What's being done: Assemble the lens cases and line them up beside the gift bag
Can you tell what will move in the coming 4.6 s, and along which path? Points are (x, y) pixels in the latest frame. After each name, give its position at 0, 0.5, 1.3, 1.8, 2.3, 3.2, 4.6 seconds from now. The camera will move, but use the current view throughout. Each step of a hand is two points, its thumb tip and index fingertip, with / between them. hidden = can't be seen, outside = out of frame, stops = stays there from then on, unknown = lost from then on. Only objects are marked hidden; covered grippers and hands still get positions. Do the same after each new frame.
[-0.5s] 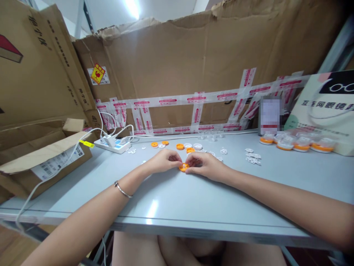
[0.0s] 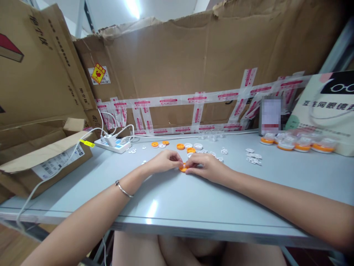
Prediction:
left hand: (184, 165)/(182, 166) (185, 167)/(183, 168) (184, 168)/(183, 167) (156, 157)/(157, 156) (153, 162)/(155, 163) (181, 171)/(184, 174) (186, 160)/(185, 156)
right hand: (186, 171)/(187, 172) (184, 171)/(188, 173) (185, 171)/(187, 175) (186, 172)/(188, 171) (186, 174)/(183, 165) (186, 172)/(182, 167) (190, 164)/(183, 164)

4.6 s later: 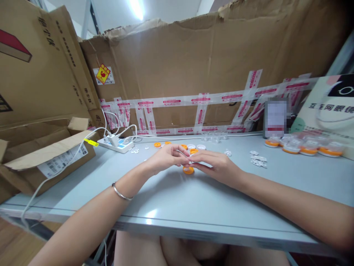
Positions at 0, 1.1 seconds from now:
left hand: (190, 161)/(189, 157) (190, 175)/(189, 169)
right hand: (194, 165)/(187, 165) (195, 169)/(192, 175)

